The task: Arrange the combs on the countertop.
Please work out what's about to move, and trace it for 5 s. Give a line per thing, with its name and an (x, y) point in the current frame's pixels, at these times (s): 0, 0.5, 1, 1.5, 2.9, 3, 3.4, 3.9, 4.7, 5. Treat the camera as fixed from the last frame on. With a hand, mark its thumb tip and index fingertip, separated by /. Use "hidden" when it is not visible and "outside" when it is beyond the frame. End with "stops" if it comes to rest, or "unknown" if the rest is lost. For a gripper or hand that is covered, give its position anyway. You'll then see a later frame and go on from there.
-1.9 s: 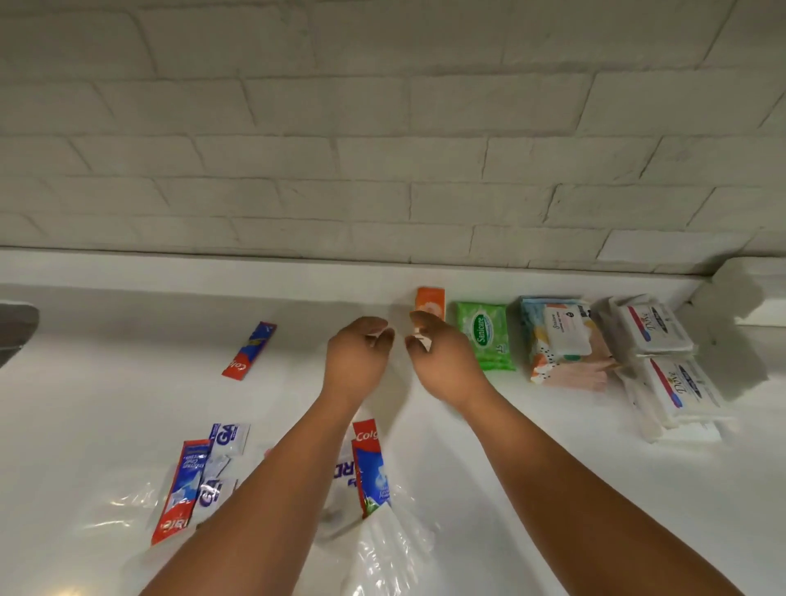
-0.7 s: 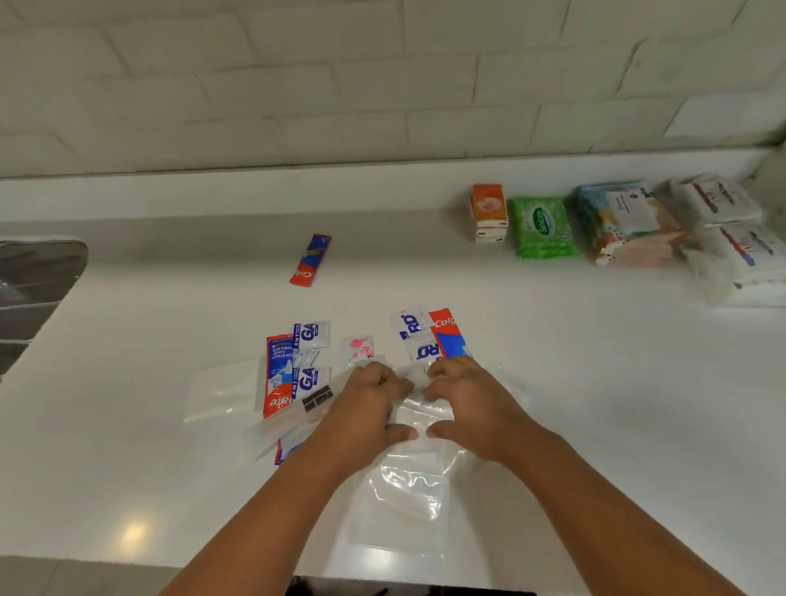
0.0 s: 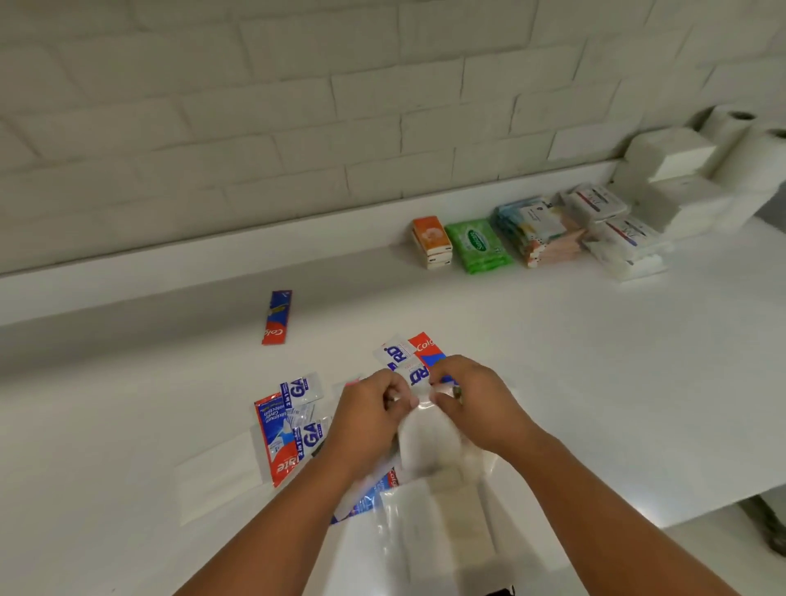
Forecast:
white napkin packet in clear wrap: (426, 412) (403, 300) (392, 257) (391, 261) (392, 264) (392, 264) (392, 264) (392, 264) hidden hidden
white napkin packet in clear wrap: hidden (460, 433) hidden hidden (478, 422) (478, 422) (463, 383) (422, 299) (392, 264) (393, 264)
left hand: (413, 399)/(408, 399) (390, 312)/(384, 308) (381, 273)/(379, 281) (381, 268)/(376, 280) (474, 447)/(459, 405) (470, 435)/(457, 412) (454, 370)/(443, 375) (403, 322)/(404, 319) (385, 274)/(381, 281) (382, 269)/(379, 286)
right hand: (436, 394)/(431, 384) (425, 313)/(419, 320) (414, 285)/(414, 271) (405, 297)/(407, 272) (476, 449)/(494, 409) (482, 442)/(494, 410) (487, 388)/(495, 378) (447, 315)/(442, 326) (417, 290)/(420, 269) (418, 289)/(421, 269)

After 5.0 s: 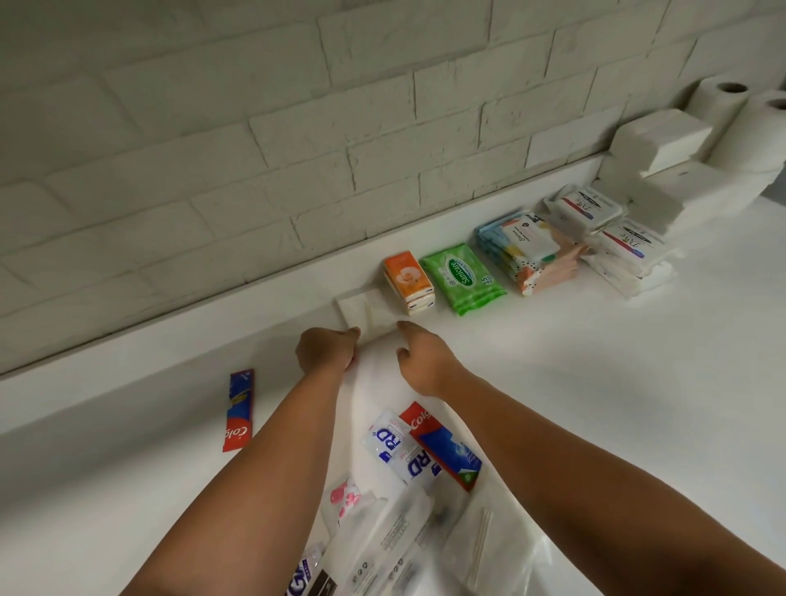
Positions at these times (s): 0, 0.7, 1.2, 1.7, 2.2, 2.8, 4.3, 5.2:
white napkin packet in clear wrap: (494, 555) (494, 555) (506, 528) (503, 535) (482, 481) (398, 363) (366, 315) (366, 315)
white napkin packet in clear wrap: hidden hidden hidden hidden (498, 528) (498, 528) (498, 528) (506, 500)
left hand: (355, 327)/(355, 350) (460, 480)/(454, 465) (505, 571)/(485, 503) (486, 525)/(474, 528) (456, 474)/(451, 484) (370, 387)/(373, 388) (364, 348)/(365, 348) (510, 551)/(478, 477)
right hand: (402, 349)/(402, 321) (500, 470)/(497, 434) (506, 565)/(517, 495) (527, 537)/(538, 479) (518, 469)/(522, 454) (425, 372)/(418, 375) (412, 368)/(414, 340) (519, 534)/(538, 471)

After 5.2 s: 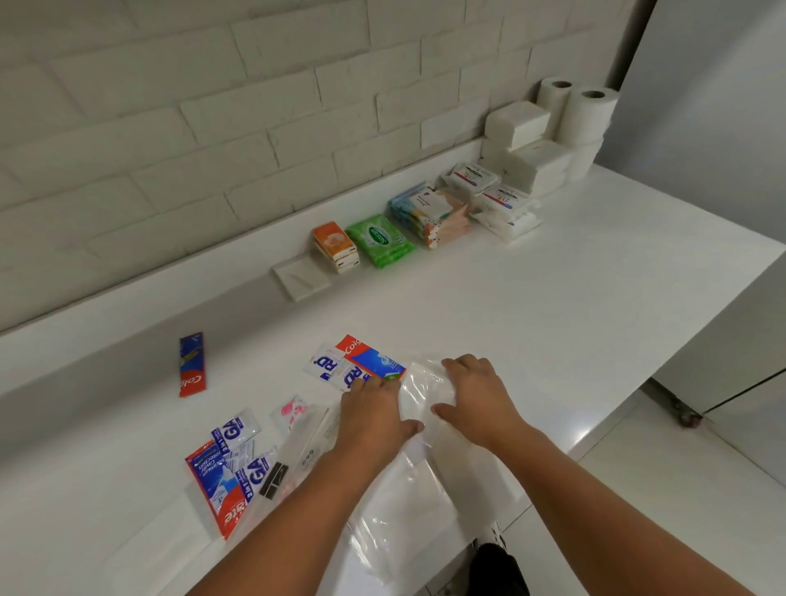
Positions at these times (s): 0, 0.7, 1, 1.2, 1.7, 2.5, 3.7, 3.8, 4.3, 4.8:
white napkin packet in clear wrap: (424, 393) (392, 354) (353, 324) (324, 301) (294, 269) (300, 274) stops
white napkin packet in clear wrap: hidden hidden hidden hidden hidden hidden (432, 390) (430, 387) (443, 366) (379, 329)
left hand: (425, 418)/(399, 375) (372, 368)/(368, 377) (334, 346)/(336, 343) (307, 324)/(308, 323) (285, 288)/(290, 291) (287, 283)/(285, 292) (431, 405)/(406, 387) (440, 410)/(408, 385) (438, 391)/(432, 369) (370, 342)/(356, 358)
right hand: (430, 404)/(442, 362) (410, 351)/(411, 338) (378, 333)/(374, 335) (348, 305)/(346, 309) (333, 287)/(331, 273) (338, 295)/(339, 276) (432, 400)/(441, 354) (433, 399)/(445, 350) (448, 378)/(460, 371) (393, 306)/(397, 303)

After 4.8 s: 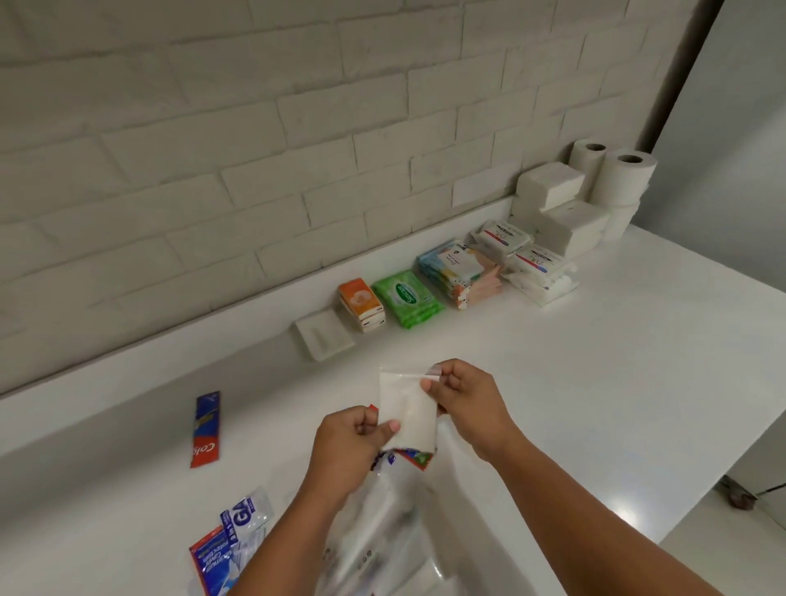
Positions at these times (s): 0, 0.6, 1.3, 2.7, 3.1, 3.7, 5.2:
white napkin packet in clear wrap: (408, 410) (324, 337) (323, 329) (321, 340) (321, 340) (321, 340) hidden
white napkin packet in clear wrap: hidden hidden hidden outside (428, 557) (367, 441) (326, 334)
left hand: (397, 423)/(380, 441) (312, 353)/(308, 367) (317, 340)/(311, 350) outside outside/(408, 593) (340, 418)/(326, 398) (311, 344)/(306, 367)
right hand: (424, 384)/(428, 381) (334, 332)/(332, 330) (346, 347)/(346, 330) outside/(428, 569) (444, 595)/(443, 578) (392, 458)/(406, 481) (351, 354)/(359, 338)

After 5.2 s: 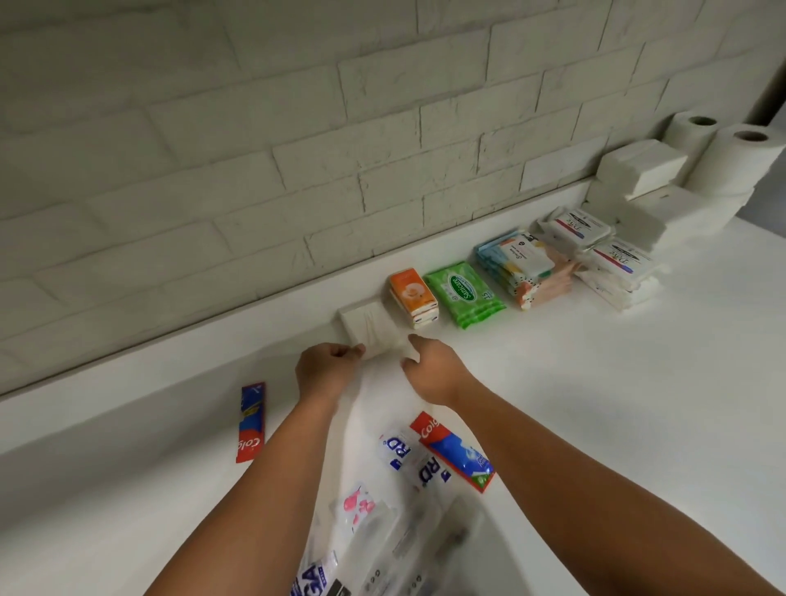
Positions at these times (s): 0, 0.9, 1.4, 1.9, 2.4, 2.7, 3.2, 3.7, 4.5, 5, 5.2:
white napkin packet in clear wrap: hidden outside (476, 577) (431, 474) (376, 363) (356, 318) (368, 325) stops
long frosted toiletry packet with black label: (339, 587) (339, 587) (339, 587) (339, 587) (339, 587) (339, 587) (339, 587) (339, 587) (339, 587) outside outside
left hand: (361, 342)/(356, 367) outside outside (410, 464)/(404, 448) (368, 394)/(367, 398) (351, 339)/(352, 355) (364, 335)/(357, 344) (376, 353)/(367, 363) (357, 469)/(346, 450) outside/(326, 593) outside
right hand: (405, 358)/(413, 338) outside outside (463, 497)/(469, 520) (402, 377)/(396, 389) (413, 323)/(405, 343) (395, 324)/(394, 329) (383, 323)/(382, 334) (383, 476)/(372, 457) (367, 556)/(345, 537) (355, 550)/(349, 547)

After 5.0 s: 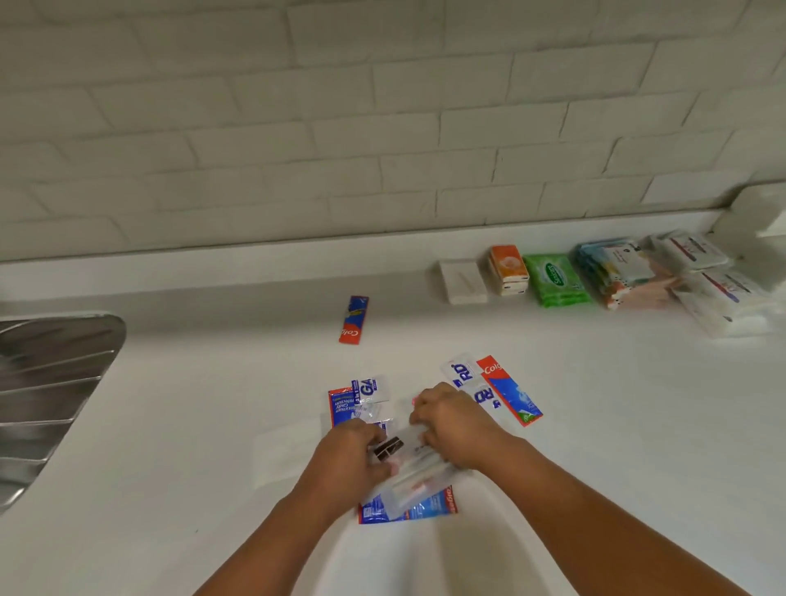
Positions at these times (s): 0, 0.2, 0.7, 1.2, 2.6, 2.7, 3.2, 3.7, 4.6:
long frosted toiletry packet with black label: (388, 449) (388, 442) (406, 380) (404, 294) (428, 295) (428, 291) (427, 300) stops
long frosted toiletry packet with black label: (418, 458) (418, 458) (418, 458) (418, 458) (418, 458) (418, 458) (418, 458) (422, 448) (407, 382)
left hand: (394, 462)/(385, 438) (392, 454)/(386, 440) (382, 400)/(384, 410) (404, 333)/(403, 333) (434, 318)/(415, 342) (431, 317)/(410, 343) (421, 422)/(421, 413) (409, 466)/(402, 446) (364, 344)/(360, 343)
right hand: (421, 427)/(407, 411) (416, 415)/(410, 417) (442, 354)/(437, 353) (457, 299)/(452, 295) (450, 320)/(450, 316) (455, 320)/(452, 315) (445, 412)/(437, 398) (444, 423)/(433, 416) (443, 389)/(442, 391)

